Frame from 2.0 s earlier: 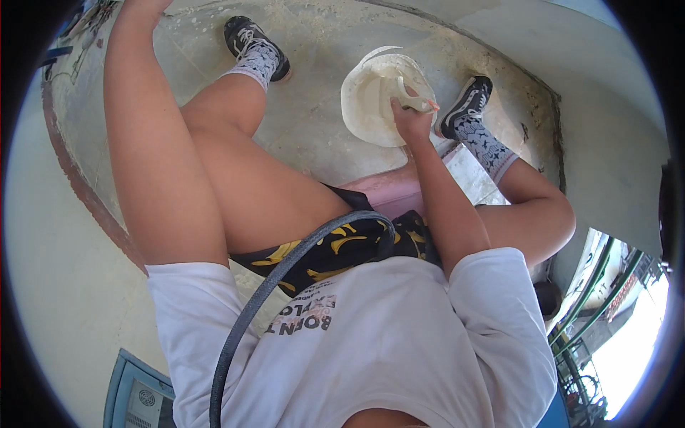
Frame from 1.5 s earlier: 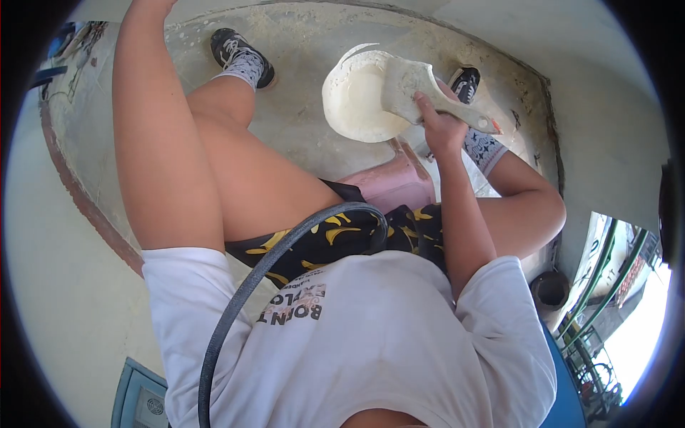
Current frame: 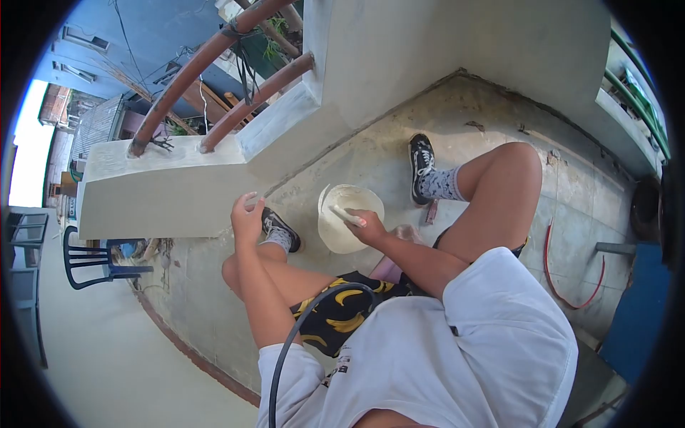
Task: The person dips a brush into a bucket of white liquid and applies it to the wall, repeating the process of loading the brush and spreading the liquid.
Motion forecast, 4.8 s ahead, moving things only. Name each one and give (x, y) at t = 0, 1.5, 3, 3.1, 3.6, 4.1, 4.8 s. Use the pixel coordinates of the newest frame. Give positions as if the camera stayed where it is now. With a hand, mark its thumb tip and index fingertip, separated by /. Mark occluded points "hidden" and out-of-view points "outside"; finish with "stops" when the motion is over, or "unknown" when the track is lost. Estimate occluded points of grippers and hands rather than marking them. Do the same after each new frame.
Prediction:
left hand: (262, 198)/(253, 191) (265, 177)/(259, 173) (258, 184)/(250, 178) (259, 186)/(252, 181) (257, 188)/(251, 183) (267, 182)/(258, 177) (266, 182)/(258, 177)

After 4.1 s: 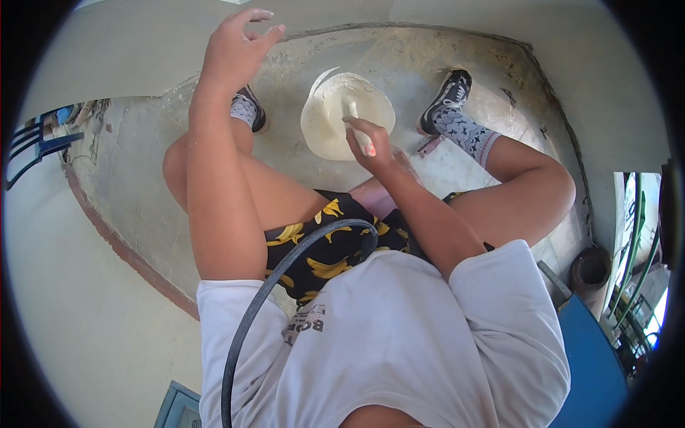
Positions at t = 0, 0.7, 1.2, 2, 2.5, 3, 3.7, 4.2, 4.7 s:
wide white paint brush: (354, 124) (368, 124) (432, 62) (441, 26) (425, 37) (447, 26) (420, 35) (431, 46) (419, 31)
left hand: (284, 30)/(268, 19) (283, 29)/(268, 19) (270, 45)/(264, 28) (284, 33)/(281, 16) (285, 37)/(283, 17) unknown
right hand: (352, 132)/(349, 121) (360, 128)/(359, 122) (427, 54)/(434, 54) (435, 19)/(442, 22) (417, 28)/(424, 31) (440, 20)/(449, 23) (414, 25)/(421, 27) (427, 38)/(433, 41) (413, 22)/(420, 24)

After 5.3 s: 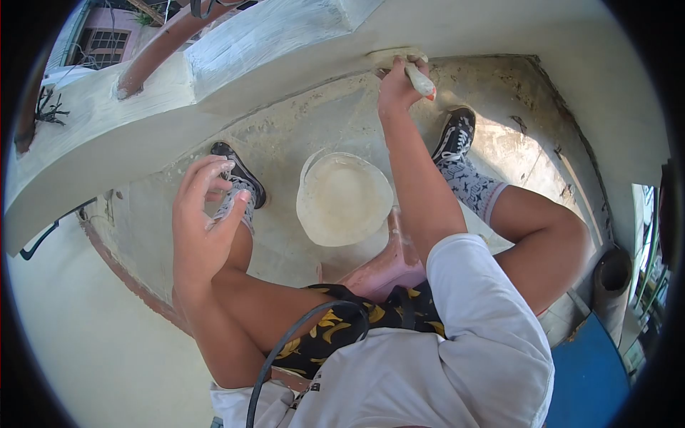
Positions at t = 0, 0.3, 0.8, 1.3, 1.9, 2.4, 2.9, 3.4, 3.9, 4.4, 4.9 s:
wide white paint brush: (409, 68) (431, 81) (419, 96) (392, 70) (416, 55) (414, 64) (434, 47) (445, 42) (470, 36) (523, 30) (459, 101)
left hand: (237, 192)/(231, 163) (243, 190)/(231, 164) (247, 194)/(233, 170) (244, 194)/(229, 170) (247, 190)/(236, 165) (251, 188)/(238, 165) (249, 189)/(237, 166) (256, 187)/(243, 162) (259, 185)/(245, 159) stops
right hand: (399, 57)/(408, 57) (422, 70)/(433, 68) (410, 86)/(419, 84) (382, 60)/(391, 59) (407, 46)/(420, 44) (406, 53)/(420, 52) (428, 34)/(442, 35) (438, 30)/(452, 32) (469, 21)/(480, 25) (512, 13)/(520, 16) (455, 93)/(464, 92)

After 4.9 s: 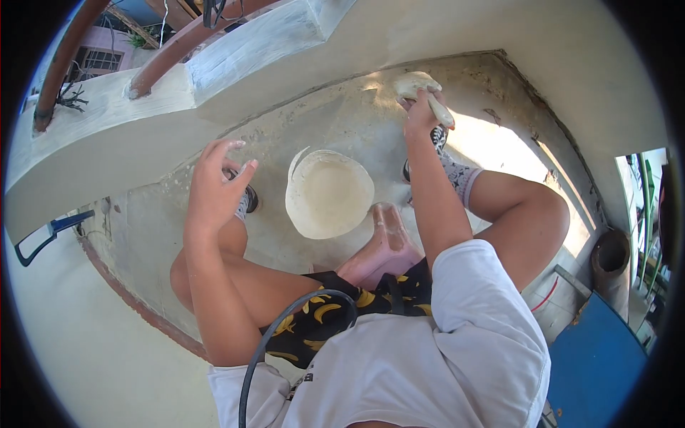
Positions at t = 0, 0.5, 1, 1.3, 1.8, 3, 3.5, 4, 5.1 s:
wide white paint brush: (426, 94) (410, 73) (415, 82) (409, 79) (419, 83) (422, 71) (418, 75) (433, 68) (435, 72)
left hand: (253, 164)/(243, 146) (262, 156)/(255, 136) stops
right hand: (421, 87)/(430, 86) (402, 65)/(410, 63) (408, 76)/(416, 75) (401, 71)/(410, 69) (413, 78)/(422, 77) (417, 64)/(425, 63) (412, 68)/(419, 67) (431, 61)/(439, 60) (433, 59)/(439, 56)

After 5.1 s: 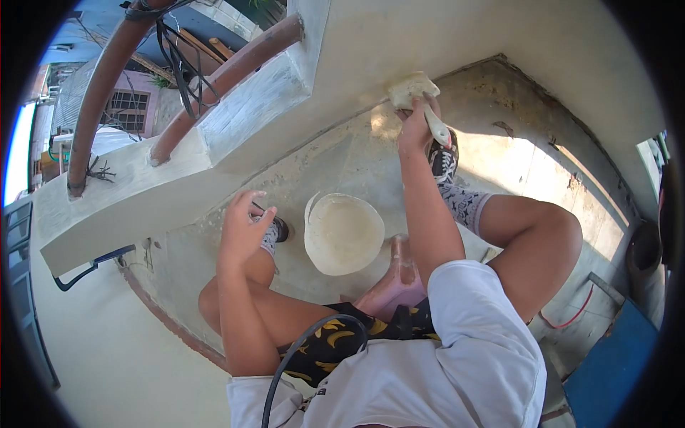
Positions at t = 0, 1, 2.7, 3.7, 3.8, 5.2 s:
wide white paint brush: (422, 104) (361, 192) hidden (425, 135) (427, 121) (437, 99)
right hand: (416, 91)/(424, 85) (358, 194)/(357, 159) unknown

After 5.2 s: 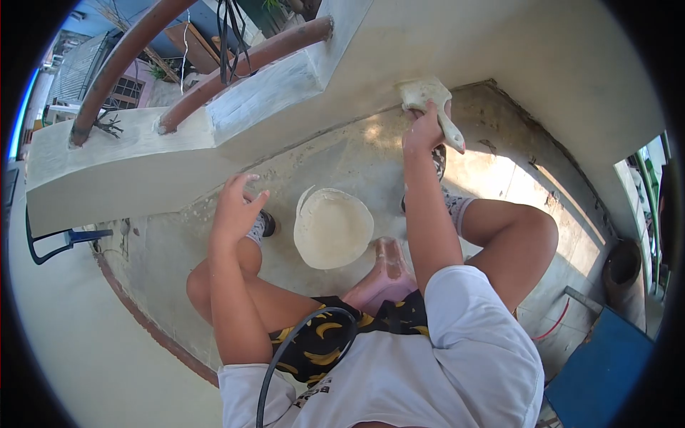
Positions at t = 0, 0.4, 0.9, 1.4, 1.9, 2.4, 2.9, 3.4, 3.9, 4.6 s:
wide white paint brush: (435, 107) (412, 88) (418, 75) (432, 59) (438, 60) (481, 48) (477, 48) (444, 65) (426, 65) outside
right hand: (429, 100)/(444, 96) (407, 82)/(423, 77) (414, 70)/(430, 65) (441, 52)/(456, 50) (444, 54)/(460, 52) (482, 40)/(489, 35) (475, 38)/(484, 32) (452, 48)/(458, 43) (435, 45)/(442, 39) outside

